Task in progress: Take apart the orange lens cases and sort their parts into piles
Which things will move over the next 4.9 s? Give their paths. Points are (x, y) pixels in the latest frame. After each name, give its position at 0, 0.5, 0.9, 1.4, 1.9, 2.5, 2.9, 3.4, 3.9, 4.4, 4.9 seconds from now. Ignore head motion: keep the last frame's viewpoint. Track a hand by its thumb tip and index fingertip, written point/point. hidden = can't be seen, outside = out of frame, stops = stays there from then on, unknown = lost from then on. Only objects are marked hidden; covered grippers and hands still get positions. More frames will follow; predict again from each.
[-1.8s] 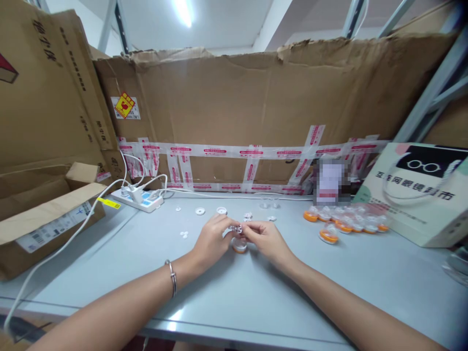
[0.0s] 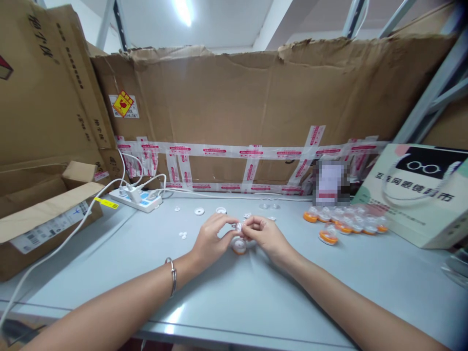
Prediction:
white round lens case cup: (239, 244) (239, 244) (239, 244) (239, 244) (237, 243) (244, 224) (240, 233) (217, 219) stops
white lens basket holder: (238, 227) (235, 222) (239, 224) (275, 220) (271, 222) stops
left hand: (237, 229)/(239, 226) (236, 226)/(234, 221) (239, 235)/(241, 224) (233, 229)/(236, 227) (242, 262)/(235, 244) (240, 258)/(238, 240) (234, 235)/(238, 237) (211, 221)/(215, 225) (238, 246)/(239, 246) (236, 253)/(230, 254) (223, 243)/(225, 247)
right hand: (239, 225)/(243, 230) (250, 212)/(253, 211) (238, 223)/(240, 221) (274, 218)/(276, 219) (238, 254)/(240, 240) (245, 226)/(243, 222) (240, 234)/(236, 226) (244, 230)/(240, 227) (242, 259)/(235, 244) (232, 263)/(238, 251) (233, 258)/(238, 251)

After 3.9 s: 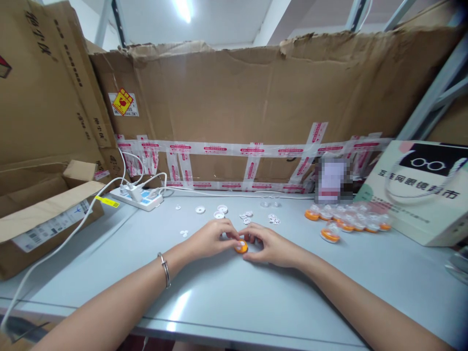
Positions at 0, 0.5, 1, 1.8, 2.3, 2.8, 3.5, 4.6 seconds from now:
left hand: (240, 244)/(242, 244) (238, 251)/(232, 252) (225, 241)/(227, 245) (235, 247)/(239, 248) (238, 251)/(235, 251) (237, 247)/(236, 248) (203, 222)/(203, 225) (234, 246)/(229, 249)
right hand: (244, 257)/(237, 242) (235, 261)/(240, 249) (235, 256)/(240, 249) (234, 259)/(240, 250) (235, 258)/(241, 251) (235, 258)/(240, 251) (235, 257)/(238, 249) (237, 255)/(243, 249)

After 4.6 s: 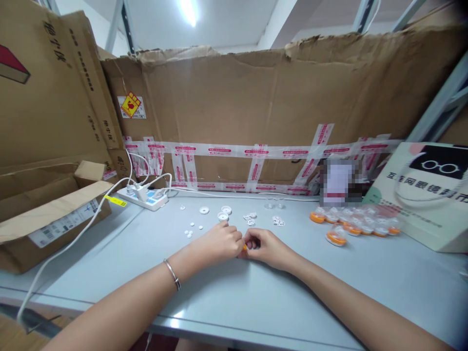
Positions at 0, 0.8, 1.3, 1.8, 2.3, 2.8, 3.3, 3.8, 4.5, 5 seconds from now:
orange lens case base disc: (244, 248) (240, 247) (241, 246) (241, 246) (242, 237) (205, 204) (206, 208) stops
small white gear wheel: hidden hidden hidden hidden hidden (240, 247) (240, 247) (208, 225) (179, 204) (182, 207)
orange lens case cup: (336, 239) (336, 239) (336, 239) (336, 239) (336, 239) (336, 239) (336, 239) (336, 239) (337, 237) (306, 234)
clear dome lid: hidden hidden hidden hidden hidden hidden hidden hidden (340, 230) (307, 226)
left hand: (239, 246)/(233, 249) (209, 220)/(211, 221) (168, 220)/(171, 224) (241, 247)/(242, 248) (240, 236)/(241, 238) (204, 206)/(207, 209) (223, 222)/(226, 222) (204, 214)/(207, 217) (177, 203)/(179, 202) (184, 189)/(186, 190)
right hand: (241, 255)/(247, 249) (241, 255)/(242, 248) (243, 254)/(241, 247) (240, 256)/(242, 247) (241, 246)/(242, 238) (248, 225)/(246, 220) (251, 222)/(248, 223) (253, 221)/(251, 224) (329, 218)/(339, 223) (299, 231)/(304, 230)

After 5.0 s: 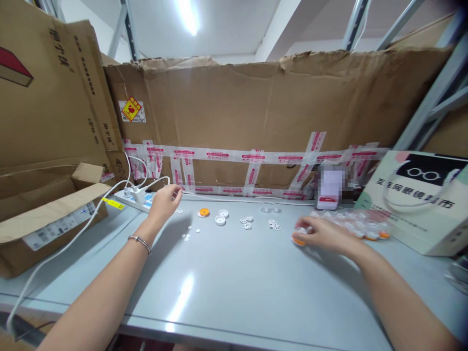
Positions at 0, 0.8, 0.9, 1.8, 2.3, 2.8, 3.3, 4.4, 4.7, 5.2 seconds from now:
orange lens case cup: (300, 238) (239, 241) (241, 242) (239, 247) (239, 247) (239, 247) (239, 249) stops
clear dome lid: (301, 230) (242, 235) (243, 236) (288, 209) (289, 209) (288, 209) stops
white lens basket holder: hidden (241, 236) (242, 237) (239, 240) (239, 240) (240, 240) (244, 234) (244, 225) (243, 225) (244, 230)
left hand: (182, 192)/(184, 193) (248, 254)/(237, 244) (249, 256)/(239, 245) (246, 260)/(241, 248) (246, 261)/(240, 249) (247, 262)/(240, 249) (247, 260)/(238, 249) (245, 231)/(247, 231) (244, 232)/(242, 229) (241, 232)/(249, 232)
right hand: (294, 234)/(299, 234) (236, 245)/(245, 240) (235, 245)/(247, 242) (284, 209)/(286, 207) (286, 213)/(289, 205) (266, 213)/(269, 212) (242, 241)/(239, 244) (245, 230)/(248, 230) (245, 230)/(240, 229) (245, 226)/(239, 234)

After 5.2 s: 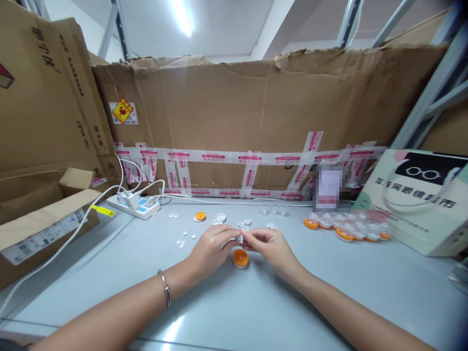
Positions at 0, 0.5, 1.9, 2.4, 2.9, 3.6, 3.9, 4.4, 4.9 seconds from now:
white lens basket holder: (241, 238) (243, 242) (230, 228) (238, 233) (241, 238) stops
left hand: (238, 240)/(246, 239) (237, 242)/(243, 243) (233, 231)/(237, 228) (238, 236)/(241, 233) (237, 239)/(240, 242) stops
right hand: (241, 234)/(236, 241) (241, 238)/(236, 240) (245, 225)/(243, 225) (239, 233)/(239, 234) (240, 233)/(233, 237) (240, 232)/(234, 234) (241, 232)/(233, 235) (241, 233)/(235, 236) (240, 233)/(237, 237)

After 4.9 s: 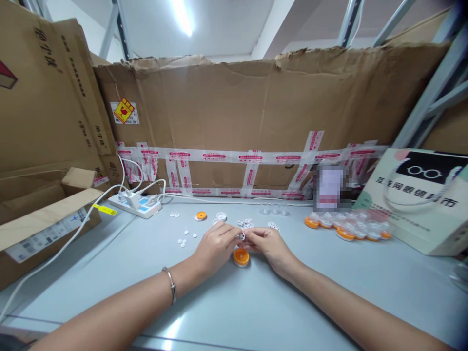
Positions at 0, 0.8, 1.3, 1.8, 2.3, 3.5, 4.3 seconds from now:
orange lens case cup: (241, 256) (241, 256) (241, 256) (241, 256) (242, 256) (215, 217) (217, 220)
white lens basket holder: (242, 235) (254, 220) (273, 212) (276, 231) stops
left hand: (239, 237)/(244, 239) (235, 229)/(236, 222) (238, 236)/(239, 223) (236, 237)/(239, 236) (244, 270)/(238, 255) (214, 217)/(218, 221) (238, 257)/(240, 257)
right hand: (241, 232)/(238, 236) (250, 218)/(249, 220) (270, 212)/(270, 211) (273, 217)/(275, 220) (239, 270)/(243, 258) (248, 232)/(246, 226) (241, 271)/(239, 255)

